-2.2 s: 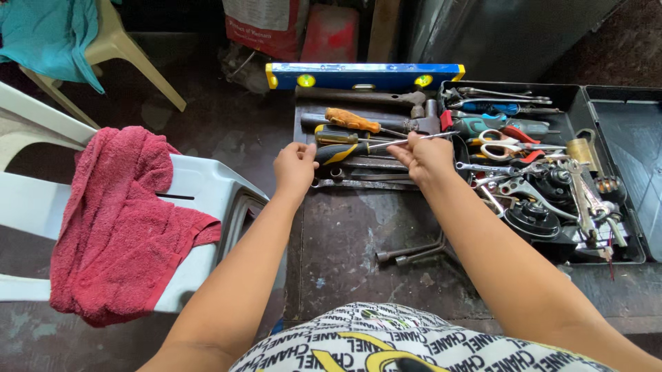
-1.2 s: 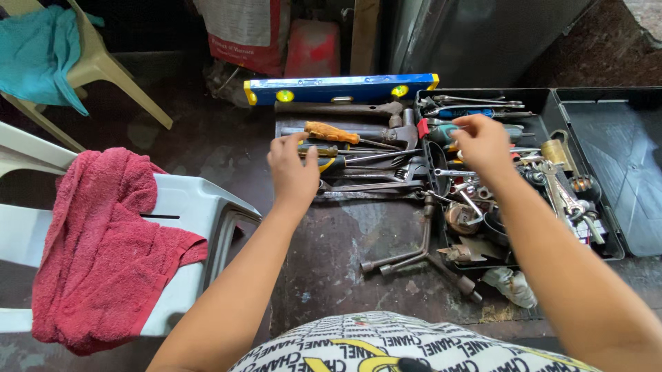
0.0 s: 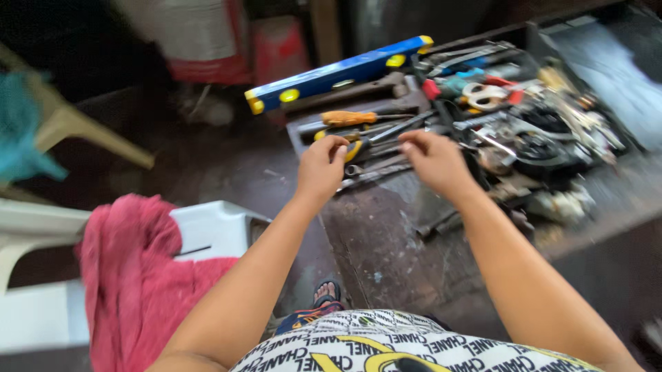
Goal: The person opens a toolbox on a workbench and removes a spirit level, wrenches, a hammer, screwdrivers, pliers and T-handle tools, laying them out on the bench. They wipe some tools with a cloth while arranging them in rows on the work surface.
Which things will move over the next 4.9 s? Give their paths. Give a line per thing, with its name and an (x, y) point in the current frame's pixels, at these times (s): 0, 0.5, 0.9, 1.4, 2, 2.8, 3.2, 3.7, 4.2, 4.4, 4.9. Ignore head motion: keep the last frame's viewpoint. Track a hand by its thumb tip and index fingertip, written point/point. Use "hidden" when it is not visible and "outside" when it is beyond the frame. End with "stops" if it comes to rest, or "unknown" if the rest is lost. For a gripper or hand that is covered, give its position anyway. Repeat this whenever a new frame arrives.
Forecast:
large steel combination wrench: hidden hidden hidden hidden hidden hidden (461, 44) (409, 45) (345, 98) (342, 102) (338, 105)
left hand: (345, 146)/(345, 142) (404, 149)/(413, 145) (409, 125)/(414, 125) (375, 77)/(386, 81) (451, 77)/(457, 62) (452, 75)/(458, 61) (441, 67)/(443, 56) (368, 69)/(371, 68) (321, 104)/(330, 99) (317, 110)/(326, 107) (315, 113)/(325, 110)
right hand: (407, 149)/(404, 141) (459, 164)/(449, 157) (446, 159)/(441, 151) (435, 156)/(435, 150) (461, 156)/(461, 149) (455, 157)/(454, 150) (450, 155)/(447, 148) (429, 112)/(433, 107) (393, 89)/(393, 92) (390, 99)/(393, 95) (386, 100)/(388, 98)

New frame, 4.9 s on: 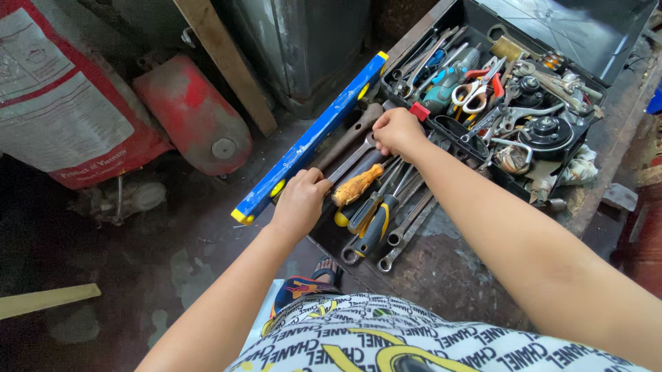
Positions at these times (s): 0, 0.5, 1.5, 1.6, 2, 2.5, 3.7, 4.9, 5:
blue spirit level: (312, 136) (312, 136) (312, 136) (312, 136) (312, 136) (312, 136) (319, 121) (538, 283) (537, 284)
long shiny combination wrench: hidden hidden (442, 49) (422, 69) (359, 160) (351, 166) (335, 170) stops
left hand: (321, 194)/(330, 185) (365, 141)/(368, 140) (409, 66)/(411, 58) (391, 88)/(392, 80) (346, 181)/(341, 175) (336, 193)/(331, 184) (314, 141)/(295, 137) (492, 231)/(485, 222) (486, 224)/(479, 216)
right hand: (377, 134)/(376, 131) (419, 113)/(415, 114) (469, 138)/(463, 132) (469, 127)/(459, 126) (412, 131)/(407, 125) (393, 138)/(387, 136) (406, 150)/(398, 147) (524, 256)/(574, 256) (525, 254)/(576, 256)

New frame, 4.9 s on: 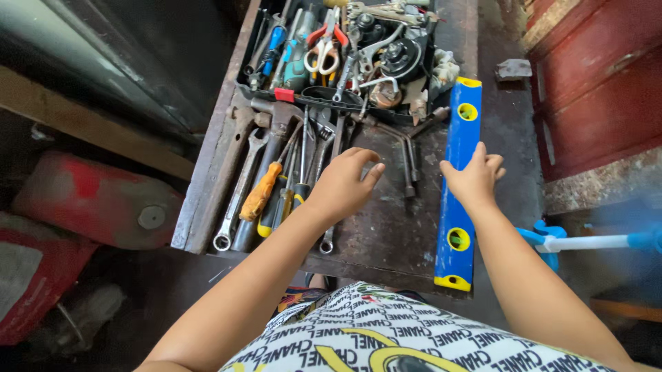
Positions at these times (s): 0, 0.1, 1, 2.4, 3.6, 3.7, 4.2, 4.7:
blue spirit level: (459, 184) (458, 185) (388, 127) stops
rusty ball-peen hammer: (222, 174) (222, 174) (222, 174) (222, 174) (173, 158) (158, 164) stops
long shiny combination wrench: (241, 189) (241, 189) (241, 189) (241, 189) (241, 189) (241, 189) (232, 169) (223, 180)
dark combination wrench: hidden hidden hidden (231, 160) (220, 162) (220, 162) (215, 166) (205, 173)
left hand: (381, 168)/(376, 161) (373, 164)/(368, 159) (265, 60)/(265, 56) (230, 185)/(225, 176) (193, 180)/(181, 171) (205, 180)/(194, 175) (215, 187)/(214, 191) (202, 189)/(195, 177)
right hand: (443, 166)/(481, 144) (442, 164)/(482, 142) (355, 84)/(354, 56) (243, 151)/(236, 134) (232, 107)/(216, 99) (230, 112)/(206, 108) (229, 147)/(220, 144) (218, 145)/(213, 143)

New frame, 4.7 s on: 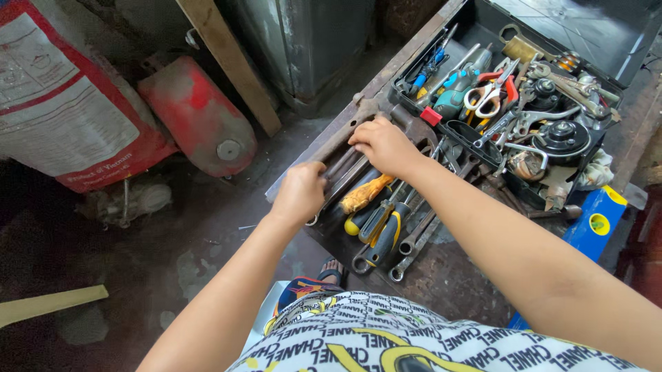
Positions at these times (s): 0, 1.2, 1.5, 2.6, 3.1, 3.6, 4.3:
dark combination wrench: (337, 168) hidden hidden (328, 180) stops
medium silver combination wrench: hidden hidden hidden (430, 37) (348, 159) (351, 162) (352, 166)
left hand: (325, 180)/(325, 166) (414, 94)/(408, 90) (417, 96)/(410, 87) (395, 56)/(398, 55) (321, 174)/(325, 169) (335, 181)/(336, 174) (373, 161)/(376, 155)
right hand: (357, 148)/(353, 144) (474, 134)/(469, 126) (488, 146)/(481, 137) (477, 144)/(469, 137) (417, 148)/(409, 140) (418, 158)/(410, 151) (528, 127)/(531, 118)

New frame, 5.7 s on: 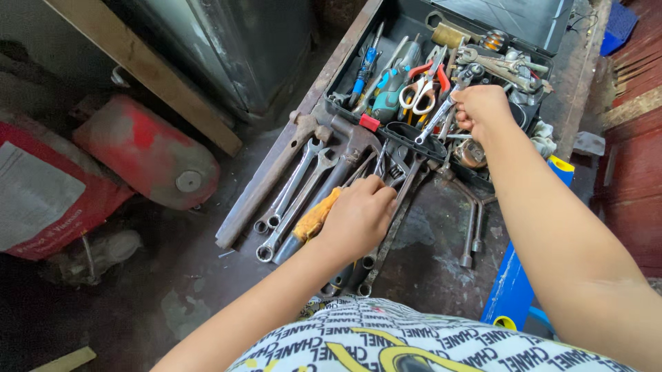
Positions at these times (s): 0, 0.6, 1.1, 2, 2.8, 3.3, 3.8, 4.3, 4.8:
small chrome combination wrench: (441, 112) (445, 110) (441, 111) (357, 152) (301, 171) (306, 163) hidden hidden hidden
small shiny combination wrench: hidden hidden hidden hidden (427, 135) (451, 104) (343, 163) (297, 168) (302, 171)
left hand: (396, 206)/(391, 200) (383, 198)/(380, 195) (380, 198)/(378, 193) (347, 177)/(346, 163) (294, 198)/(293, 190) (319, 193)/(323, 183) (327, 179)/(329, 170) (286, 189)/(284, 184) (295, 183)/(289, 180)
right hand: (452, 96)/(457, 98) (457, 94)/(459, 99) (446, 100)/(450, 98) (365, 134)/(361, 141) (435, 118)/(443, 115) (477, 79)/(471, 67) (368, 141)/(361, 137) (462, 87)/(464, 97) (478, 65)/(479, 79)

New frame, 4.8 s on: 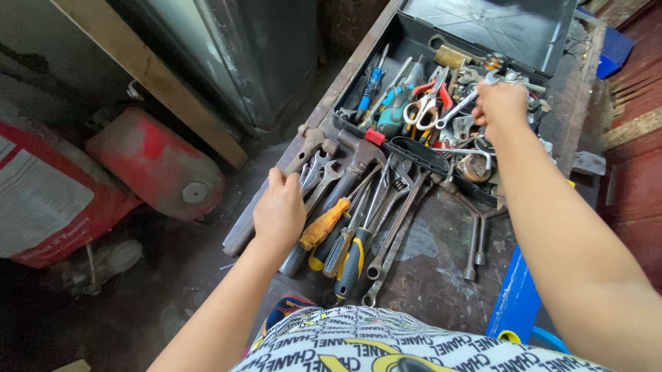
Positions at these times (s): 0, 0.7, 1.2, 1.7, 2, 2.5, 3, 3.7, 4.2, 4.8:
rusty ball-peen hammer: (290, 169) (290, 169) (290, 169) (290, 169) (277, 188) (278, 190) (276, 190) (282, 177) stops
short silver combination wrench: (463, 103) (345, 166) (300, 178) (302, 182) (300, 177) stops
left hand: (301, 190)/(295, 188) (334, 191)/(334, 176) (298, 190)/(295, 179) (291, 205)/(292, 196) (285, 198)/(287, 184) (300, 203)/(291, 202) (295, 205)/(291, 199) (355, 172)/(356, 160) (392, 169)/(393, 157) (386, 177)/(385, 167)
right hand: (476, 84)/(478, 96) (367, 156)/(362, 160) (376, 164)/(367, 164) (398, 157)/(389, 154) (398, 159)/(388, 157) (426, 163)/(417, 159) (433, 178)/(423, 174) (515, 106)/(520, 94) (492, 97)/(489, 81) (491, 87)/(504, 84)

